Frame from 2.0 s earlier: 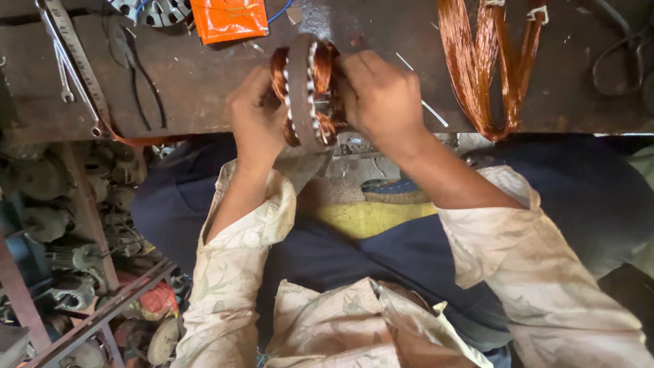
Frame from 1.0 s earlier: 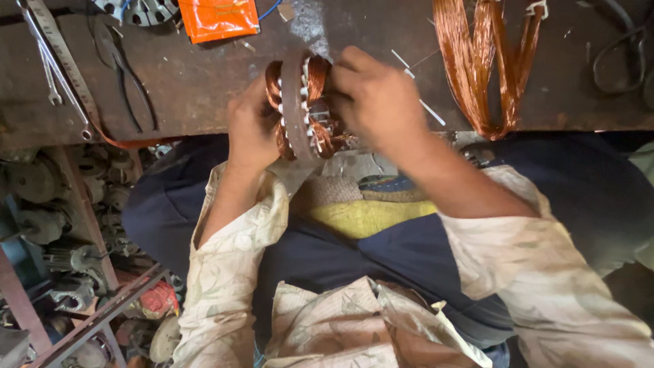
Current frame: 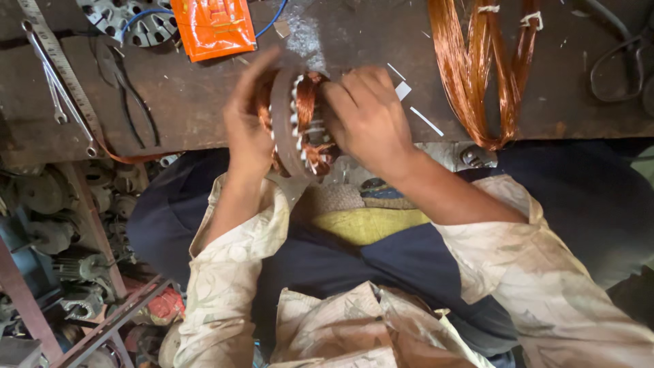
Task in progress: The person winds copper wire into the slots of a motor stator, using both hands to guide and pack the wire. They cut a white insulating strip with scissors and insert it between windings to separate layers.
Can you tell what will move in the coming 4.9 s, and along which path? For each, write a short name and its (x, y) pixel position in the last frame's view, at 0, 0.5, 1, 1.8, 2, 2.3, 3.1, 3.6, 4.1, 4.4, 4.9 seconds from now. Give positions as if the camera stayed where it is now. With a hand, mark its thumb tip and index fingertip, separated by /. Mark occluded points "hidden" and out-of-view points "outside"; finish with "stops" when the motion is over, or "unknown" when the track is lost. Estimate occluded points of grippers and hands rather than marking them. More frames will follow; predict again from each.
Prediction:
left hand: (298, 103)/(273, 58) (303, 93)/(286, 68) (316, 114)/(305, 63) (304, 89)/(300, 53) (307, 97)/(298, 57) (299, 91)/(275, 47) (297, 140)/(298, 124) (300, 146)/(298, 114) (311, 136)/(294, 101) (313, 136)/(292, 108) (304, 133)/(294, 110)
right hand: (331, 109)/(325, 88) (328, 88)/(348, 89) (334, 89)/(342, 83) (322, 78)/(333, 65) (342, 109)/(335, 90) (354, 138)/(341, 109) (327, 130)/(330, 119) (339, 132)/(333, 118) (344, 118)/(339, 105) (341, 123)/(333, 102) (336, 115)/(329, 100)

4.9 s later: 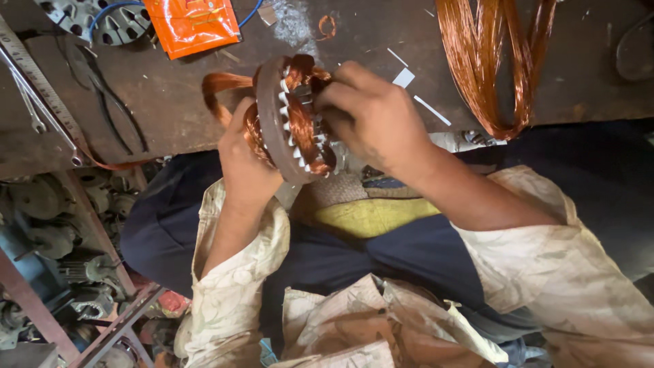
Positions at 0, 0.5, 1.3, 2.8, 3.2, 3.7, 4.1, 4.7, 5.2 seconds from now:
motor stator with copper windings: (290, 119) (297, 122) (322, 104) (348, 87) (349, 87) (358, 72) (356, 77) (339, 113) (328, 120)
left hand: (297, 139)/(285, 115) (297, 134)/(282, 112) (274, 140)/(291, 120) (334, 118)/(237, 37) (341, 111)/(243, 26) (327, 81)/(301, 46) (318, 75)/(301, 57) (317, 110)/(304, 108) (319, 109)/(294, 78)
right hand: (330, 119)/(322, 103) (334, 123)/(329, 102) (343, 114)/(331, 105) (347, 107)/(327, 83) (340, 101)/(325, 67) (384, 82)/(398, 68) (357, 76)/(372, 31) (345, 115)/(356, 87) (346, 115)/(361, 92)

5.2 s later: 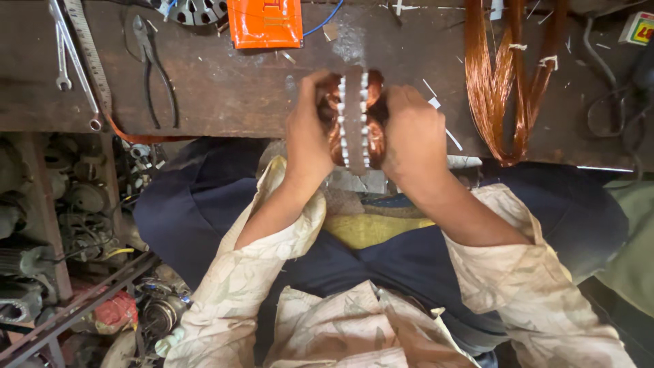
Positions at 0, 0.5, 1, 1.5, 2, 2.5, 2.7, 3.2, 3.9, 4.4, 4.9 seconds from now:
motor stator with copper windings: (353, 120) (347, 124) (342, 125) (341, 127) (342, 128) (338, 132) (341, 130) (348, 121) (349, 117) (361, 121) (347, 116)
left hand: (347, 109)/(333, 79) (349, 114)/(326, 91) (341, 116)/(331, 100) (347, 123)/(336, 94) (338, 123)/(333, 106) (339, 128)/(335, 110) (357, 124)/(351, 100) (355, 124)/(357, 96) (341, 123)/(341, 99) (345, 121)/(347, 104) (354, 125)/(343, 101)
right hand: (368, 118)/(385, 101) (375, 120)/(383, 103) (370, 123)/(382, 109) (366, 124)/(384, 109) (371, 129)/(369, 105) (375, 121)/(375, 110) (376, 122)/(378, 110) (379, 122)/(389, 113) (380, 121)/(377, 114) (391, 124)/(389, 102) (378, 122)/(385, 110)

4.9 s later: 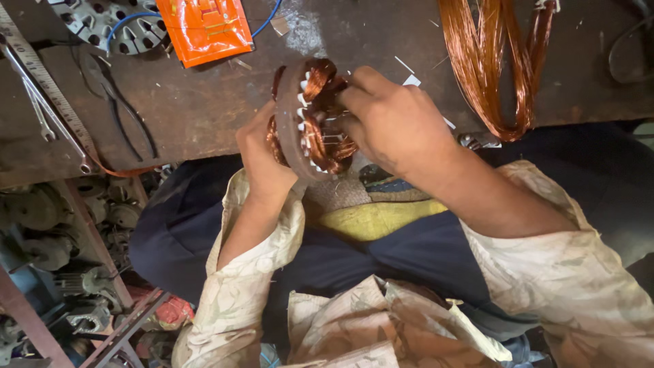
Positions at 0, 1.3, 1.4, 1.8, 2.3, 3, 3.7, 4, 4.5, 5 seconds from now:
motor stator with copper windings: (309, 121) (310, 122) (315, 119) (305, 136) (309, 139) (300, 136) (311, 126) (332, 129) (308, 128) (318, 128)
small white insulating paper piece: (412, 81) (412, 81) (412, 81) (412, 81) (412, 81) (412, 81) (409, 86) (403, 92) (390, 106) (382, 122)
left hand: (318, 129)/(301, 105) (308, 136)/(302, 115) (315, 120)/(298, 89) (323, 118)/(307, 82) (318, 113)/(318, 83) (299, 101)/(307, 65) (321, 111)/(313, 70) (314, 115)/(318, 70) (317, 112)/(311, 75) (310, 116)/(309, 75)
right hand: (345, 120)/(350, 105) (349, 118)/(346, 96) (348, 118)/(347, 96) (346, 125)/(347, 114) (346, 129)/(349, 117) (337, 121)/(346, 114) (401, 100)/(422, 80) (405, 94)/(417, 85) (393, 118)/(392, 84) (394, 111)/(386, 102)

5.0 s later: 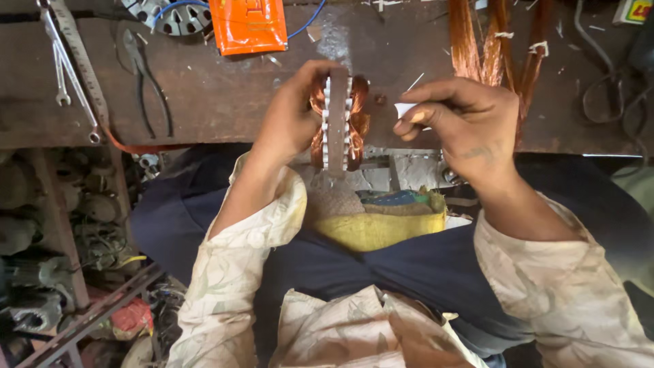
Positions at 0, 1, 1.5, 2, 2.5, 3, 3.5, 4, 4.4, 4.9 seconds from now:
motor stator with copper windings: (338, 121) (333, 117) (335, 118) (334, 118) (328, 124) (328, 114) (328, 119) (327, 131) (326, 132) (324, 127)
left hand: (332, 110)/(339, 71) (339, 114)/(339, 69) (335, 113)/(343, 66) (334, 116)/(344, 69) (332, 121)/(337, 73) (311, 105)/(306, 60) (308, 144)/(310, 130) (308, 154)/(323, 122) (315, 151)/(315, 122) (324, 160)/(314, 110)
right hand: (415, 102)/(409, 95) (367, 109)/(369, 102) (369, 111)/(370, 101) (364, 114)/(363, 100) (355, 103)/(363, 94) (356, 93)/(363, 84) (364, 94)/(371, 84) (355, 202)/(351, 153) (353, 198)/(350, 152) (369, 186)/(349, 153)

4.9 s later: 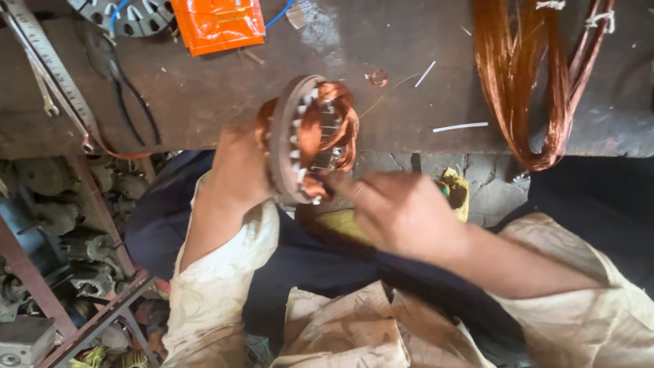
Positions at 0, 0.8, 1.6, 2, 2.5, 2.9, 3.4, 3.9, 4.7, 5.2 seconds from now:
motor stator with copper windings: (308, 138) (316, 142) (324, 123) (326, 127) (326, 129) (327, 125) (322, 132) (326, 127) (331, 130) (334, 120)
left hand: (311, 174)/(295, 119) (289, 131)/(290, 114) (317, 190)/(301, 137) (318, 201)/(301, 141) (315, 201)/(303, 148) (319, 203)/(297, 151) (317, 208)/(294, 156) (327, 198)/(297, 148) (338, 198)/(307, 146) (283, 142)/(271, 115)
right hand: (363, 206)/(337, 172) (357, 158)/(351, 142) (361, 157)/(354, 129) (353, 157)/(351, 130) (353, 161)/(344, 131) (354, 155)/(352, 139) (362, 153)/(357, 141) (360, 155)/(353, 143) (379, 160)/(358, 142) (379, 153)/(354, 136)

